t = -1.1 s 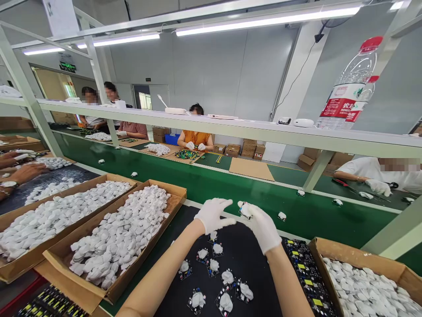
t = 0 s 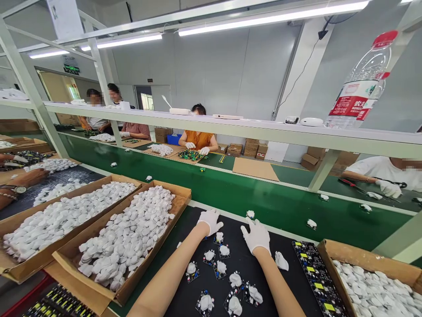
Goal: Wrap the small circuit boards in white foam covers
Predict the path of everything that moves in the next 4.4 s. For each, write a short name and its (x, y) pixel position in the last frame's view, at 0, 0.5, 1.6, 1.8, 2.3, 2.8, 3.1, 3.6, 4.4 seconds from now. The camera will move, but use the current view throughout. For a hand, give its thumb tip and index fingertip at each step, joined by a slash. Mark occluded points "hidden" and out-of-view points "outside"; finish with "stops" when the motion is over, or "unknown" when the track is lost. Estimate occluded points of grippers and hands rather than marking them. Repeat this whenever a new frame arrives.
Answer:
small circuit board with white foam cover: (254, 294) (254, 294) (255, 312) (257, 312) (239, 248) stops
left hand: (222, 223)/(219, 214) (223, 223)/(220, 214) (195, 242)/(192, 230) (210, 240)/(207, 226) (228, 225)/(229, 227) (236, 221)/(235, 213) (236, 224)/(236, 213) (235, 226)/(233, 215) (238, 226)/(235, 217)
right hand: (244, 225)/(247, 218) (238, 231)/(238, 220) outside/(247, 289) outside/(249, 290) (249, 242)/(242, 229) (240, 219)/(241, 206) (237, 222)/(241, 207) (234, 223)/(239, 208) (239, 216)/(234, 208)

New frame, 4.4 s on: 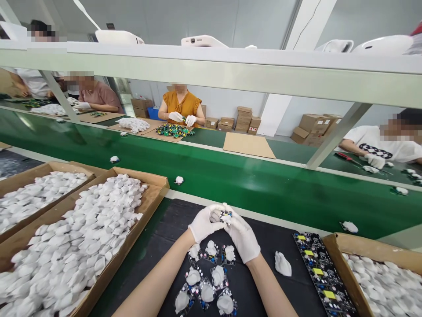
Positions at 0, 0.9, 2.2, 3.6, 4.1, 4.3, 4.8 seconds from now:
small circuit board with white foam cover: (226, 217) (227, 221) (227, 219) (226, 225) (225, 223) (225, 225) (225, 227)
left hand: (229, 225)/(225, 210) (227, 230)/(226, 216) (227, 225)/(230, 214) (231, 236)/(232, 216) (230, 235)/(232, 215) (230, 236)/(233, 216) (229, 237)/(235, 219)
right hand: (230, 214)/(224, 201) (224, 222)/(225, 212) (230, 217)/(224, 205) (231, 220)/(229, 229) (225, 222)/(222, 216) (226, 223)/(223, 215) (226, 222)/(224, 221)

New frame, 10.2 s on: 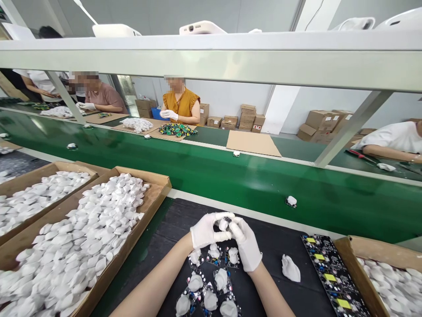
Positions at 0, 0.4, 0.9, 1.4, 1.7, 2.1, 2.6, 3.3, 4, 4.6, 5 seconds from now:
small circuit board with white foam cover: (224, 225) (223, 222) (223, 224) (224, 224) (221, 225) (220, 226) (220, 224) (222, 224) (224, 223) (235, 223) (297, 205)
left hand: (232, 236)/(234, 216) (233, 236)/(234, 216) (233, 237)/(234, 217) (234, 237)/(233, 218) (233, 241)/(230, 221) (233, 242)/(230, 221) (232, 240)/(230, 220) (232, 240)/(232, 219) (233, 239)/(232, 214) (226, 213)/(225, 211) (225, 213)/(226, 212)
right hand: (230, 221)/(227, 225) (226, 221)/(224, 222) (227, 221)/(224, 224) (231, 221)/(225, 223) (227, 221)/(223, 226) (224, 223)/(224, 228) (223, 225)/(223, 227) (228, 221)/(224, 223) (228, 221)/(226, 217) (241, 217)/(242, 216) (237, 222)/(234, 213)

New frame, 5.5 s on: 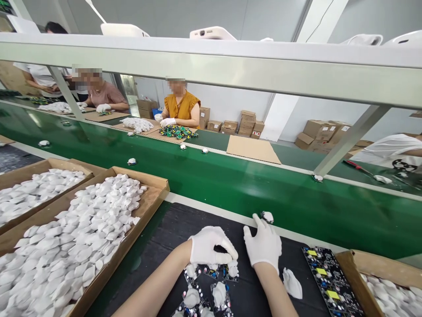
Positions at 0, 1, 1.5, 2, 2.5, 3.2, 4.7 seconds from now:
small circuit board with white foam cover: (232, 268) (222, 227) (226, 229) (226, 231) (226, 234) (226, 229) (227, 239)
left hand: (235, 260)/(241, 264) (229, 235)/(226, 217) (229, 240)/(230, 221) (230, 245)/(228, 226) (229, 243)/(225, 226) (229, 243)/(225, 222) (228, 246)/(233, 233)
right hand: (249, 226)/(254, 215) (228, 230)/(224, 216) (229, 229)/(229, 216) (226, 231)/(226, 230) (225, 235)/(225, 229) (236, 225)/(228, 215) (232, 229)/(225, 216)

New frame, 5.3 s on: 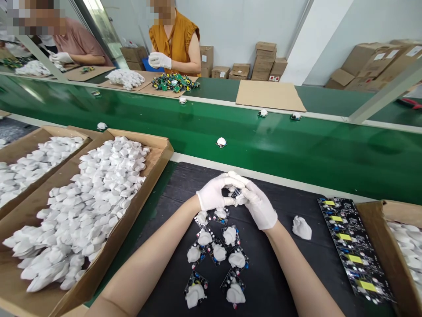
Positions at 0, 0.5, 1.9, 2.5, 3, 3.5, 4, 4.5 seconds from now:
left hand: (235, 200)/(242, 189) (237, 202)/(242, 187) (241, 205)/(240, 186) stops

